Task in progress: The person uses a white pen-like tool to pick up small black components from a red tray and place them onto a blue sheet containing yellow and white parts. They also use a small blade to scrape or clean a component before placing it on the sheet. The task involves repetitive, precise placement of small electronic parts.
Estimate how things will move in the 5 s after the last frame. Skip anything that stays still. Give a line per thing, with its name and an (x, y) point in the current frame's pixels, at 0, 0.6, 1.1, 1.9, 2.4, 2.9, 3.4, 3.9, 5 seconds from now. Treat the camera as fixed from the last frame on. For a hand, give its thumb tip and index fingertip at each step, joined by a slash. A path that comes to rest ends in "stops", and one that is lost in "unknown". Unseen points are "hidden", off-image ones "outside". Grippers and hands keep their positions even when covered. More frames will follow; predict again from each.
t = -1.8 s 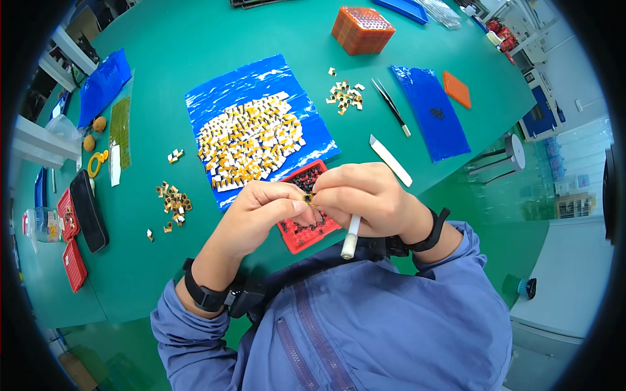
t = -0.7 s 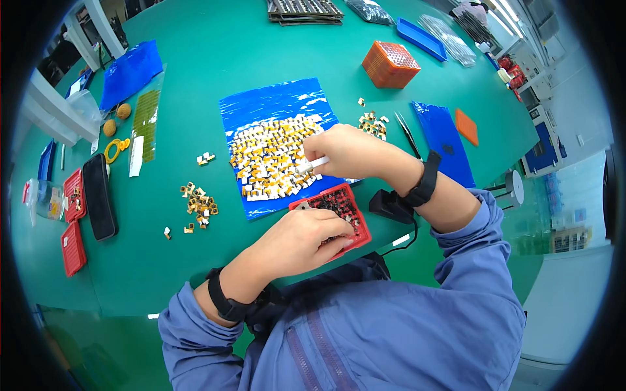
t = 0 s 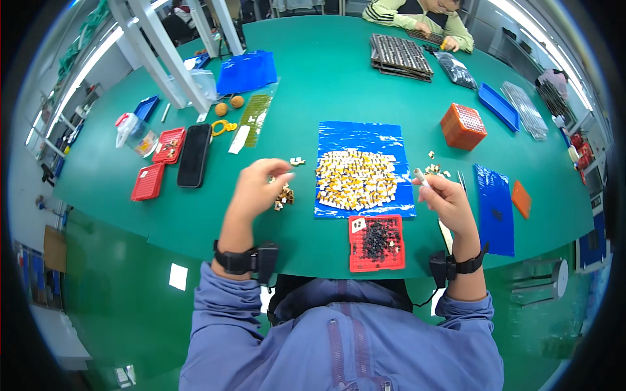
white pen-like tool: (424, 183) (406, 206) (404, 217) (397, 230) (403, 230) (401, 231) (394, 231) (394, 232) (410, 213)
small yellow and black component: hidden hidden (386, 212) (381, 228) (381, 229) (373, 235) (369, 235) (373, 234) (382, 251)
left hand: (291, 177)/(288, 169) (292, 202)/(288, 200) (381, 212)/(382, 212) (378, 226)/(374, 224) (377, 226)/(373, 226) (371, 232)/(367, 230) (368, 230)/(363, 226) (371, 230)/(367, 228) (374, 255)/(378, 249)
right hand: (421, 190)/(415, 183) (408, 211)/(405, 209) (408, 217)/(402, 215) (401, 231)/(399, 232) (402, 230)/(403, 235) (399, 235)/(398, 236) (398, 228)/(395, 234) (398, 227)/(398, 238) (411, 216)/(415, 216)

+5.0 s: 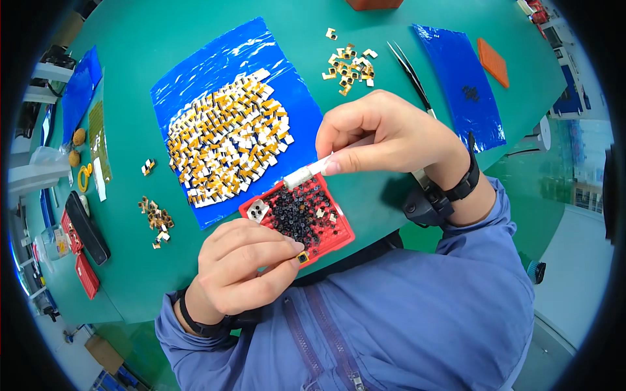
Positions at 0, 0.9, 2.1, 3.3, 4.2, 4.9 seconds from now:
white pen-like tool: (324, 164) (329, 159) (357, 207) (372, 70) (324, 194) (328, 186)
small yellow and black component: hidden hidden hidden hidden (261, 218) (286, 216)
left hand: (293, 267)/(292, 264) (292, 267)/(290, 273) (293, 264)/(294, 267) (162, 219)/(151, 209) (247, 218)/(245, 213) (274, 215)/(269, 209)
right hand: (326, 172)/(337, 162) (330, 177)/(333, 164) (345, 228)/(333, 216) (378, 73)/(381, 71) (329, 200)/(311, 194) (329, 198)/(323, 188)

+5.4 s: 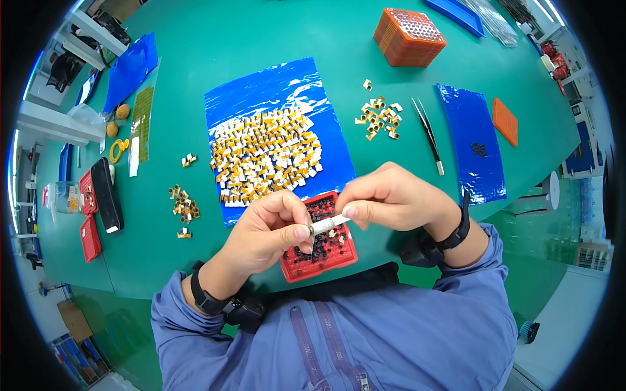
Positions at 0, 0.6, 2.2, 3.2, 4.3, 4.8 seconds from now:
white pen-like tool: (340, 219) (344, 212) (359, 200) (359, 191) stops
small yellow and black component: (310, 231) (307, 227) (323, 254) (324, 260) (325, 270) (324, 270)
left hand: (302, 228)/(299, 223) (299, 224)/(295, 219) (316, 263)/(315, 258) (318, 269)/(315, 261) (318, 279)/(312, 270) (317, 280)/(314, 271)
right hand: (346, 228)/(346, 220) (343, 214)/(346, 216) (360, 212)/(366, 201) (356, 202)/(364, 193) stops

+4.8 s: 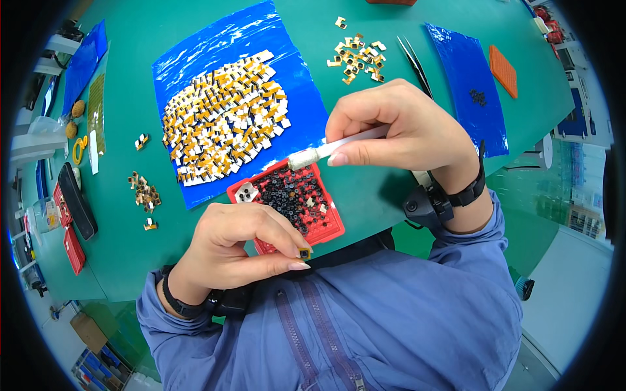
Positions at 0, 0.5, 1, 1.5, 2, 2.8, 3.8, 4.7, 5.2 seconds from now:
white pen-like tool: (335, 147) (336, 146) (340, 142) (343, 134) (345, 132) (344, 131) (328, 171) (318, 171) (319, 168)
small yellow and black component: (304, 254) (300, 246) (205, 182) (189, 186) (190, 176) hidden hidden hidden hidden
small yellow and black component: hidden hidden hidden hidden hidden hidden hidden (275, 200) (253, 221)
left hand: (298, 265)/(291, 257) (299, 263)/(289, 256) (202, 185)/(191, 177) (186, 194)/(179, 189) (190, 184)/(182, 174) (154, 185)/(146, 174) (196, 196)/(182, 192) (269, 212)/(270, 197) (264, 231)/(270, 212)
right hand: (334, 162)/(346, 147) (334, 162)/(346, 146) (338, 155)/(347, 143) (338, 144)/(347, 136) (341, 142)/(350, 134) (341, 141)/(349, 133) (328, 183)/(331, 170) (319, 180)/(318, 171) (318, 178)/(322, 168)

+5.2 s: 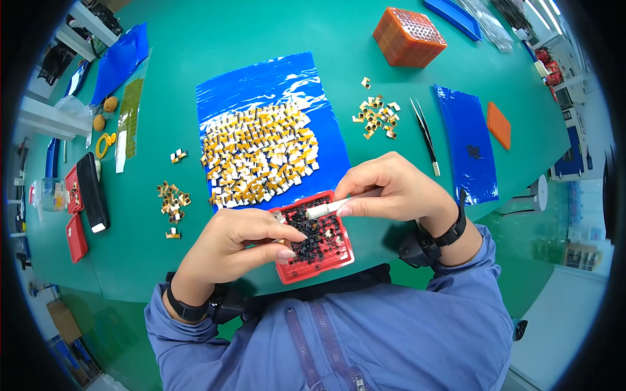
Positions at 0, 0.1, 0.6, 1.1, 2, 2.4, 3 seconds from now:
white pen-like tool: (340, 204) (340, 203) (341, 203) (336, 213) (342, 224) stops
small yellow and black component: (282, 241) (278, 235) (286, 231) (295, 227) (304, 248) stops
left hand: (290, 251)/(297, 236) (284, 239)/(294, 227) (281, 228)/(289, 222) (283, 229)/(289, 225) (297, 249)/(291, 240) (297, 248)/(292, 242) (300, 250)/(295, 244)
right hand: (340, 212)/(342, 205) (340, 211)/(342, 204) (341, 213)/(341, 203) (339, 219)/(339, 213) (344, 234)/(341, 225) stops

